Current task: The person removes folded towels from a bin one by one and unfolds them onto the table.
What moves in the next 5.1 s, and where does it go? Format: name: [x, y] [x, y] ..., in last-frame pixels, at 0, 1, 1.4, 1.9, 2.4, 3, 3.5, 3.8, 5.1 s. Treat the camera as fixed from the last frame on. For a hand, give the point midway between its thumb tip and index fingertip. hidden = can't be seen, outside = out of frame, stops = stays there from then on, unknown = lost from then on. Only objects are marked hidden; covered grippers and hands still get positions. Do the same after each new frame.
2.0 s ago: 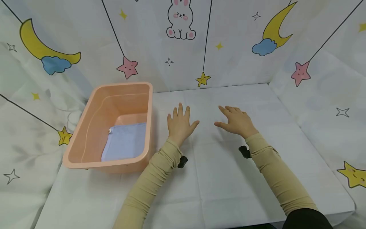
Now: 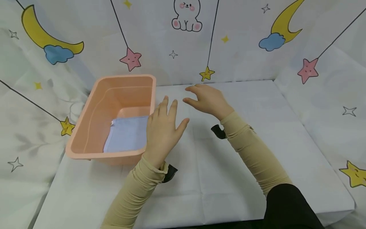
left hand: [183, 110] [146, 141] [146, 148] [145, 153] stops
right hand: [186, 95] [156, 93] [149, 90] [133, 86] [111, 84] [102, 89] [101, 99] [103, 103] [120, 115]

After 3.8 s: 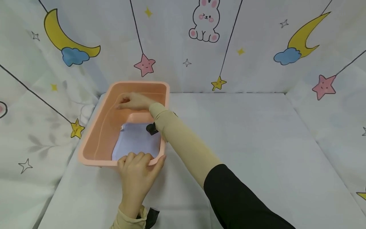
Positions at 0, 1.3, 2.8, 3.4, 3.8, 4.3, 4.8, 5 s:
right hand: [118, 108] [132, 120] [136, 129] [134, 130] [137, 131] [137, 128] [131, 131] [130, 132]

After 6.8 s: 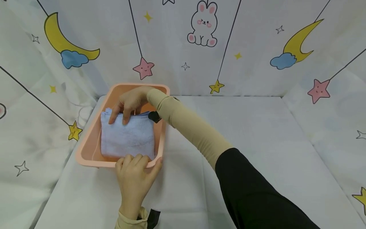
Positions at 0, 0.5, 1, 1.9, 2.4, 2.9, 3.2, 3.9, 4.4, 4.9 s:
light blue towel: [128, 135] [128, 129] [127, 121] [124, 106] [131, 99] [145, 95] [157, 93] [191, 95] [199, 97] [207, 100]
left hand: [155, 164] [156, 164] [156, 163] [157, 164] [157, 164] [158, 163] [158, 161] [159, 161] [160, 160] [186, 161]
right hand: [117, 124] [118, 115] [118, 106] [121, 89] [133, 80] [152, 75] [165, 73] [195, 74] [205, 78] [214, 81]

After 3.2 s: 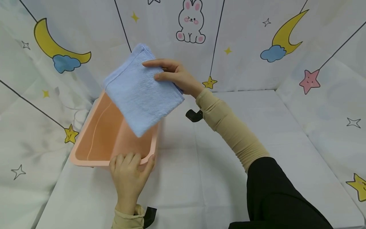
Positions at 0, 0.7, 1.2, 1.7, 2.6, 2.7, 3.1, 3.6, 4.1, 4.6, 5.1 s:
light blue towel: [144, 90] [177, 91] [185, 93] [193, 96] [206, 109] [207, 110] [210, 114] [213, 119] [216, 124] [227, 128] [235, 129]
left hand: [149, 158] [150, 157] [150, 156] [174, 155] [186, 117] [186, 117] [190, 118] [197, 121] [202, 124] [214, 126] [224, 126]
right hand: [150, 71] [179, 70] [190, 74] [198, 76] [214, 92] [217, 93] [225, 100] [228, 107] [230, 113] [240, 117] [249, 116]

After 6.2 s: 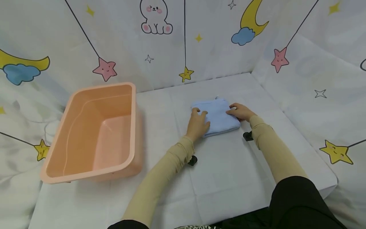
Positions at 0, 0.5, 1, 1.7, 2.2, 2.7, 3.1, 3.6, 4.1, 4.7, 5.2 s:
light blue towel: [216, 116] [215, 115] [215, 117] [214, 116] [215, 117] [214, 117] [215, 117] [208, 118] [202, 119] stops
left hand: [210, 117] [235, 133] [236, 132] [229, 119] [223, 120] [218, 115] [203, 111] [189, 112] [177, 119] [170, 123] [170, 131]

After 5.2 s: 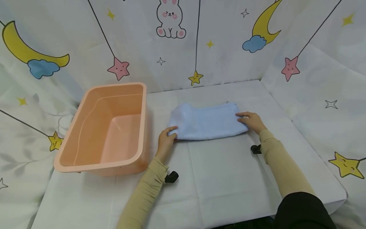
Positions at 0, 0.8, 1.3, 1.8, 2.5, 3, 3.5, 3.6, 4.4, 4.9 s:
left hand: [177, 131] [173, 136] [174, 126] [176, 116] [173, 110] [170, 110] [172, 111] [173, 112] [178, 121] [178, 124]
right hand: [239, 117] [241, 118] [239, 112] [237, 107] [235, 105] [237, 104] [238, 105] [238, 106] [238, 110] [242, 114]

